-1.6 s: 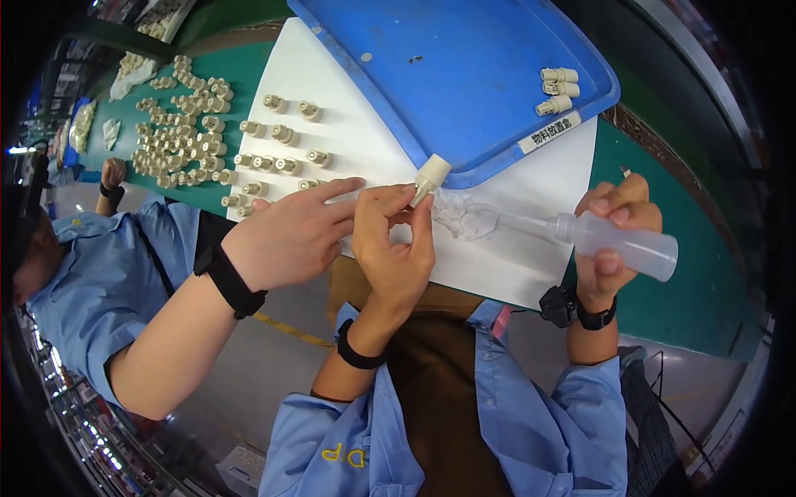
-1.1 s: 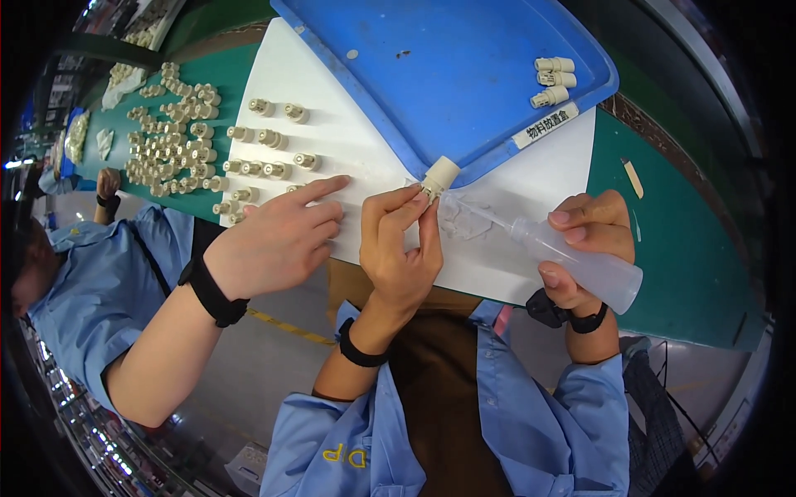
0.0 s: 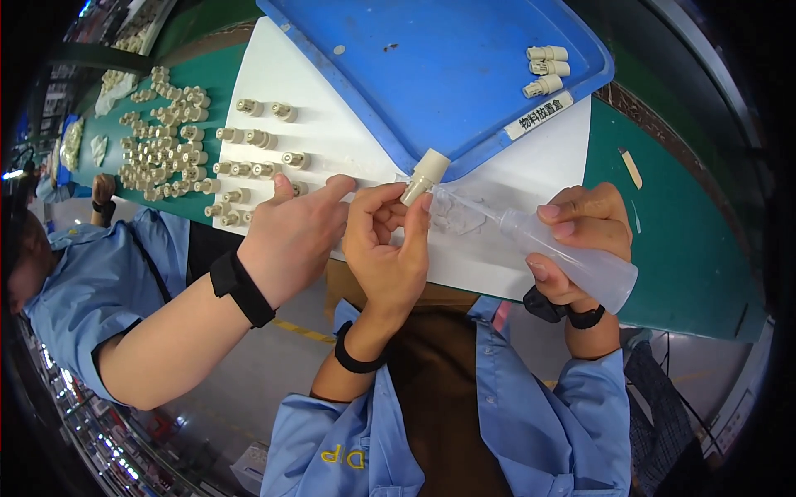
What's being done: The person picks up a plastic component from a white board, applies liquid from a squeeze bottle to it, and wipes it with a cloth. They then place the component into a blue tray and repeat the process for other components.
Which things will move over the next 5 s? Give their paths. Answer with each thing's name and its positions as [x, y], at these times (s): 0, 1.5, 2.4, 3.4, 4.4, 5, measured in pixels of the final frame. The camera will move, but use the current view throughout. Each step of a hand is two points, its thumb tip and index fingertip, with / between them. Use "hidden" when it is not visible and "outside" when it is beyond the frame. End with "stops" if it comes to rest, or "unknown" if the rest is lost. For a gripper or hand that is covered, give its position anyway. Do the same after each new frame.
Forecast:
translucent squeeze bottle: [575, 257] [574, 268] [601, 204] [669, 158] [638, 255] [604, 265]
cream plastic component: [425, 175] [425, 181] [327, 185] [329, 159] stops
cream plastic component: [542, 86] [542, 86] [542, 86] [545, 85] [430, 169] [442, 170]
left hand: [425, 201]/[403, 189] [388, 187]/[424, 189] [322, 203]/[315, 189] [526, 91]/[516, 80] [427, 196]/[416, 187] unknown
right hand: [522, 261]/[557, 228] [510, 269]/[558, 243] [563, 191]/[592, 169] [661, 133]/[670, 128] [620, 267]/[642, 218] [551, 269]/[595, 235]

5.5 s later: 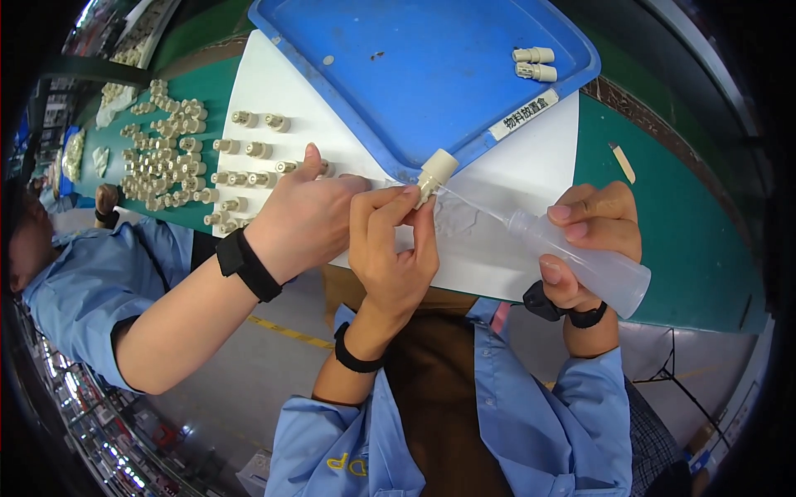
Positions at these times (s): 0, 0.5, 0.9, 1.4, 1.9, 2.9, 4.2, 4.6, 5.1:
translucent squeeze bottle: [585, 260] [584, 263] [586, 263] [585, 266] [589, 248] [669, 155] [644, 273] [628, 251] [621, 255]
cream plastic component: [434, 175] [430, 174] [432, 173] [424, 177] [310, 202] [319, 210] stops
cream plastic component: [537, 72] [537, 72] [537, 72] [537, 72] [537, 72] [545, 72] [458, 154] [467, 157] [460, 157]
left hand: [424, 201]/[414, 189] [428, 203]/[408, 190] [407, 191]/[414, 189] [386, 186]/[418, 193] [302, 217]/[296, 204] [531, 85]/[525, 64] [445, 182]/[438, 176] [449, 184]/[448, 178] [446, 186]/[438, 175]
right hand: [528, 256]/[571, 229] [527, 258]/[572, 232] [533, 266]/[571, 236] [537, 271]/[571, 239] [550, 241]/[581, 215] [652, 123]/[670, 126] [614, 278]/[645, 234] [575, 247]/[620, 215] [570, 256]/[608, 220]

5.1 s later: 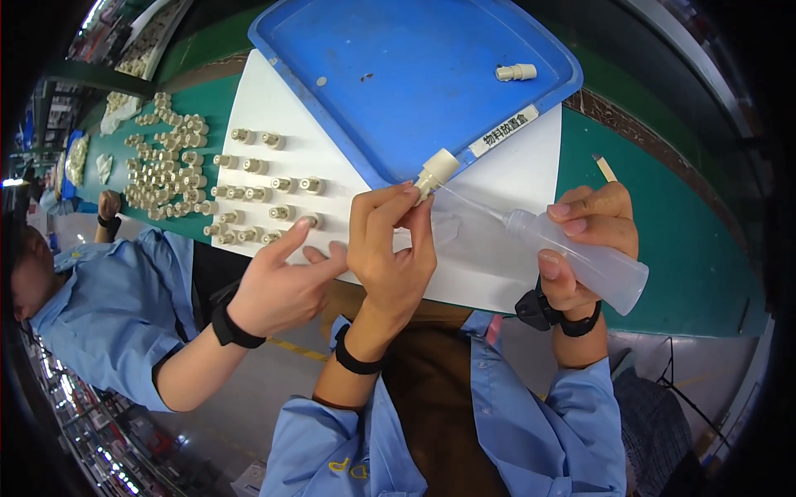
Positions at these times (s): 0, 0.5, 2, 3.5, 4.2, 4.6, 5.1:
translucent squeeze bottle: [582, 257] [578, 258] [572, 223] [681, 198] [607, 321] [587, 309] [588, 307]
cream plastic component: [434, 174] [428, 172] [205, 155] hidden hidden [222, 150] [222, 150]
cream plastic component: [516, 72] [516, 72] [516, 72] [557, 64] [425, 191] [442, 195] [436, 194]
left hand: [424, 200]/[414, 190] [422, 198]/[407, 188] [196, 154]/[195, 146] [551, 84]/[534, 73] [410, 215]/[403, 208] [421, 220]/[417, 212] [430, 224]/[409, 211]
right hand: [532, 260]/[568, 225] [522, 251]/[566, 228] [545, 220]/[564, 189] [674, 173]/[681, 167] [567, 323]/[610, 288] [540, 314]/[581, 281] [541, 307]/[581, 278]

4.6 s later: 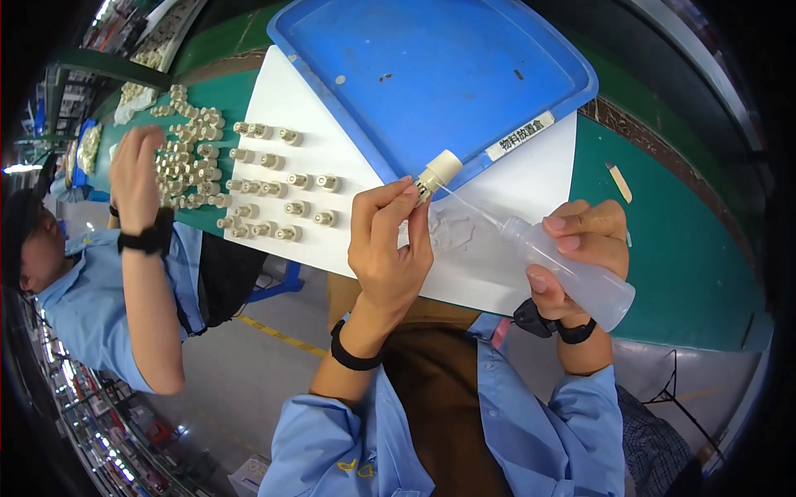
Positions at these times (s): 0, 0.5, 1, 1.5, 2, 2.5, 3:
translucent squeeze bottle: [572, 270] [573, 269] [576, 267] [571, 262] [600, 223] [594, 192] [631, 177]
cream plastic component: [437, 174] [431, 171] [435, 170] [422, 169] [234, 117] [265, 93] hidden
left hand: [417, 198]/[413, 187] [424, 200]/[405, 188] [407, 189]/[412, 185] [389, 178]/[414, 186] [236, 134]/[236, 129] [258, 88]/[254, 82] [274, 99]/[254, 82]
right hand: [526, 276]/[564, 242] [527, 270]/[563, 238] [530, 270]/[567, 238] [525, 264]/[560, 237] [564, 213]/[594, 193] [563, 172]/[588, 157] [616, 158]/[627, 142]

